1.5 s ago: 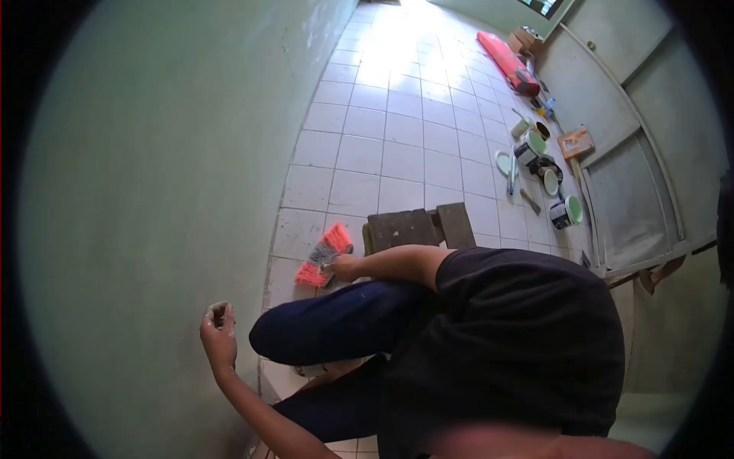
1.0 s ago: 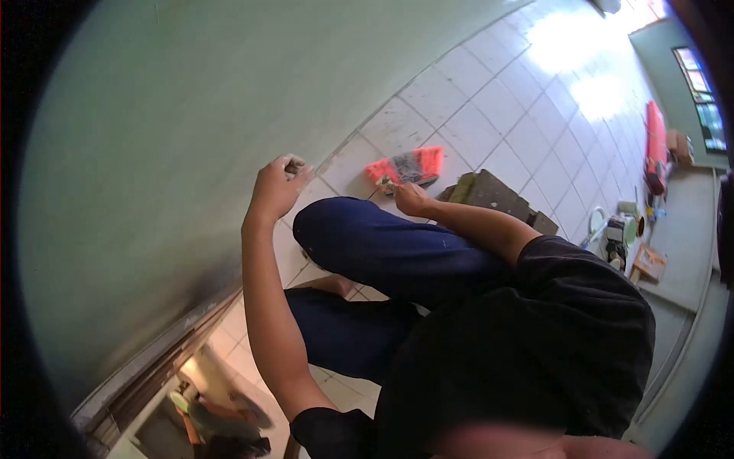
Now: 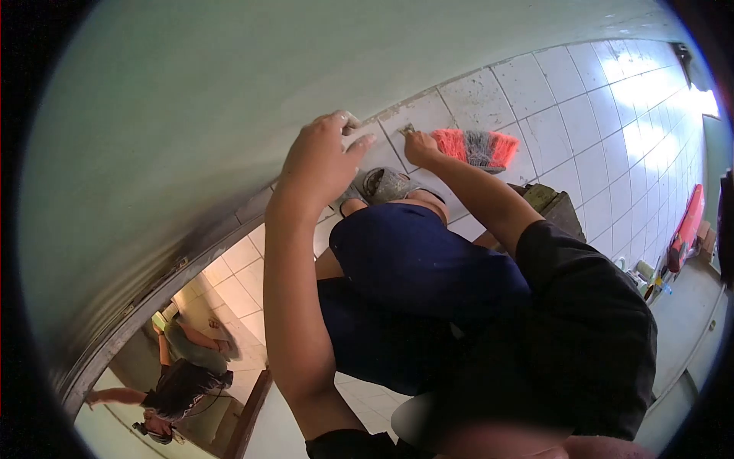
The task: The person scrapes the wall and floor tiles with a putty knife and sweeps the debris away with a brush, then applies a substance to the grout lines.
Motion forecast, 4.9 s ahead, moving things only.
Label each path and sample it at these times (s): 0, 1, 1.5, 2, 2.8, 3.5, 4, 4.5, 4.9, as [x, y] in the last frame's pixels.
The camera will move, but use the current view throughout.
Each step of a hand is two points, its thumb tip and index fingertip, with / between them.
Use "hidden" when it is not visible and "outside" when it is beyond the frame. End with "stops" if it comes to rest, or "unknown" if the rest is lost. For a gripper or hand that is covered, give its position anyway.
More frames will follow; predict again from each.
putty knife with wooden handle: [408, 131] [433, 118] [435, 113] [421, 108] [433, 151] [434, 107] [425, 110] [426, 155] [434, 165]
left hand: [364, 136]/[347, 127] [396, 124]/[377, 114] [400, 126]/[380, 118] [382, 132]/[362, 123] [366, 142]/[344, 132] [372, 139]/[348, 124] [368, 142]/[342, 128] [353, 150]/[325, 136] [349, 156]/[320, 144]
right hand: [411, 145]/[411, 147] [435, 132]/[435, 130] [440, 125]/[439, 122] [422, 120]/[422, 120] [438, 158]/[435, 152] [440, 123]/[440, 122] [430, 123]/[431, 122] [433, 170]/[432, 169] [437, 176]/[437, 174]

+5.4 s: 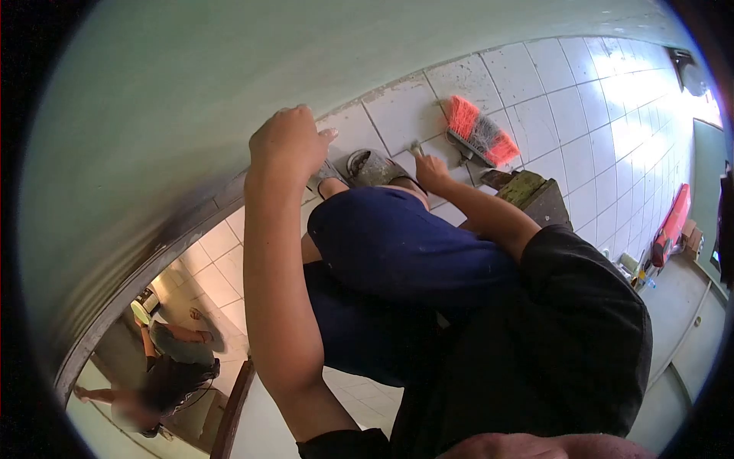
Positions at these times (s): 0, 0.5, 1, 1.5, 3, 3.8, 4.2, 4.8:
putty knife with wooden handle: [417, 150] [397, 138] [436, 135] [430, 101] [436, 111] [435, 109] [432, 103] [395, 105]
right hand: [420, 167]/[420, 166] [398, 151]/[399, 149] [437, 145]/[437, 144] [436, 113]/[436, 113] [448, 125]/[448, 124] [445, 131]/[445, 129] [441, 122]/[441, 122] [402, 122]/[403, 122]

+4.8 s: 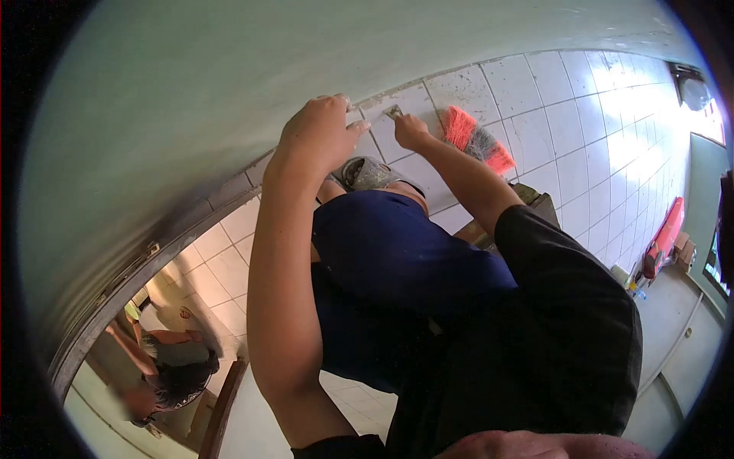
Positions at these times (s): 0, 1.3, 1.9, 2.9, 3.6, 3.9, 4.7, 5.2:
putty knife with wooden handle: [395, 114] [380, 118] [371, 110] [373, 156] [347, 166] [313, 163] [277, 163] [264, 172]
red and gray broom head: [477, 141] [477, 141] [477, 141] [477, 141] [477, 141] [476, 144] [446, 141] [416, 193]
left hand: [361, 125]/[338, 113] [341, 133]/[316, 120] [327, 148]/[304, 140] [356, 150]/[345, 122] [330, 173]/[332, 153] [297, 174]/[303, 157] [269, 181]/[266, 161] [255, 184]/[251, 168]
right hand: [401, 131]/[402, 131] [384, 132]/[385, 132] [373, 128]/[375, 127] [381, 165]/[377, 164] [396, 145]/[388, 151] [469, 155]/[465, 163] [458, 149]/[463, 145] [427, 183]/[430, 165]

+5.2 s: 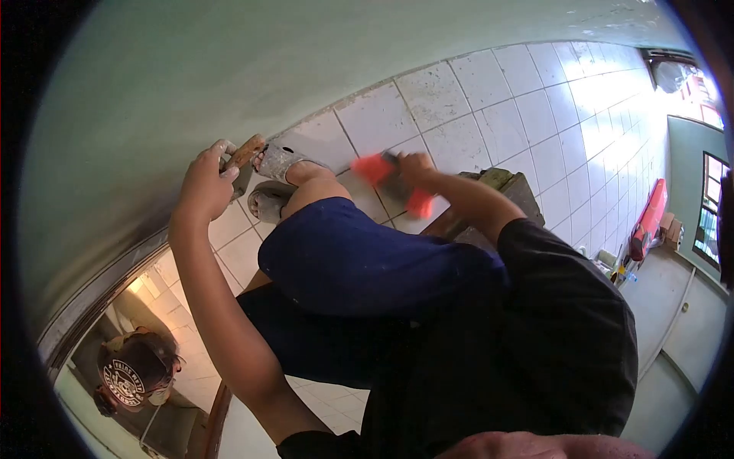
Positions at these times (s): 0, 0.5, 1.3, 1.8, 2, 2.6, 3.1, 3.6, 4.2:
putty knife with wooden handle: [241, 156] [237, 157] [243, 153] [238, 161] [239, 161] [234, 171] [245, 152] [231, 160] [234, 158]
red and gray broom head: [391, 184] [388, 170] [359, 147] [412, 109] [433, 105] [398, 107] [353, 144] [419, 94] [437, 90]
left hand: [231, 168]/[229, 153] [229, 168]/[226, 150] [236, 166]/[229, 146] [233, 170]/[230, 156] [232, 172]/[228, 156] [225, 184]/[222, 167] [235, 167]/[234, 147] [222, 174]/[219, 151] [226, 170]/[224, 148]
right hand: [403, 176]/[405, 160] [399, 166]/[405, 151] [360, 142]/[374, 130] [410, 95]/[428, 88] [420, 99]/[440, 94] [405, 94]/[420, 89] [363, 134]/[383, 130] [436, 82]/[431, 89] [443, 82]/[453, 89]

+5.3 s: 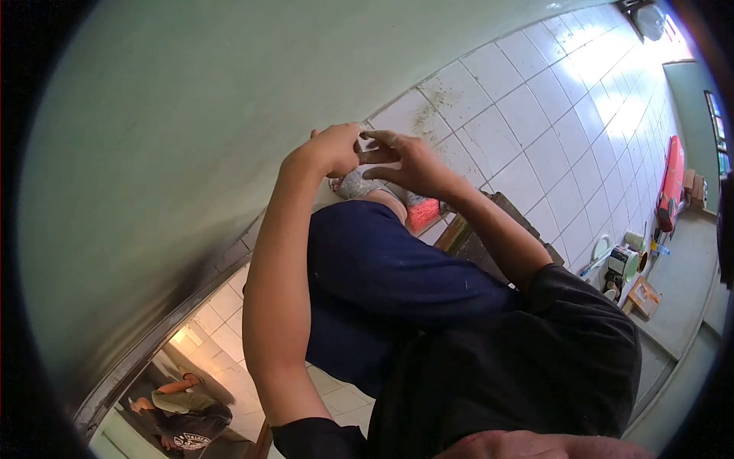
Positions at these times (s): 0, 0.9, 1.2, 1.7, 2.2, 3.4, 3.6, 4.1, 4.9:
putty knife with wooden handle: [369, 157] [391, 142] [383, 123] [384, 126] [391, 116] [381, 119] [381, 123] [380, 118] [343, 155]
left hand: [359, 159]/[360, 140] [322, 155]/[321, 137] unknown
right hand: [376, 162]/[373, 126] [393, 150]/[394, 152] [390, 137]/[391, 139] [388, 132]/[390, 132] [395, 126]/[397, 126] [387, 131]/[388, 130] [385, 133]/[387, 132] [385, 134]/[388, 135] [348, 155]/[339, 159]

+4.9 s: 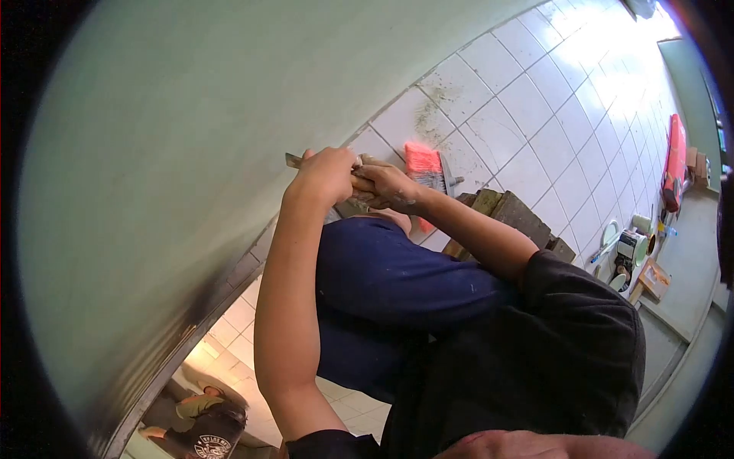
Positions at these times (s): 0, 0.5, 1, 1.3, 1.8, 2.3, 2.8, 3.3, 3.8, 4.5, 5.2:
putty knife with wooden handle: [351, 170] [345, 170] [343, 170] [322, 186] [305, 191] [313, 188] [316, 187] [309, 188] [303, 186] [307, 180] [312, 182]
red and gray broom head: [427, 177] [427, 185] [383, 185] [387, 149] [454, 97] [396, 145] [440, 116] [435, 168] [502, 113] [461, 103] [410, 136]
left hand: [349, 192]/[350, 171] [339, 182]/[338, 168] [339, 184]/[337, 170] [324, 197]/[319, 187] [311, 199]/[305, 186] [319, 197]/[314, 181] [323, 197]/[317, 181] [318, 196]/[310, 179] [310, 192]/[301, 177] [318, 186]/[312, 170] [319, 188]/[312, 171]
right hand: [356, 170]/[346, 173] [438, 180]/[458, 171] [374, 173]/[376, 155] [395, 132]/[397, 127] [452, 87]/[460, 84] [407, 130]/[409, 126] [442, 115]/[450, 109] [452, 161]/[452, 157] [507, 120]/[513, 113] [472, 95]/[477, 94] [425, 122]/[428, 120]

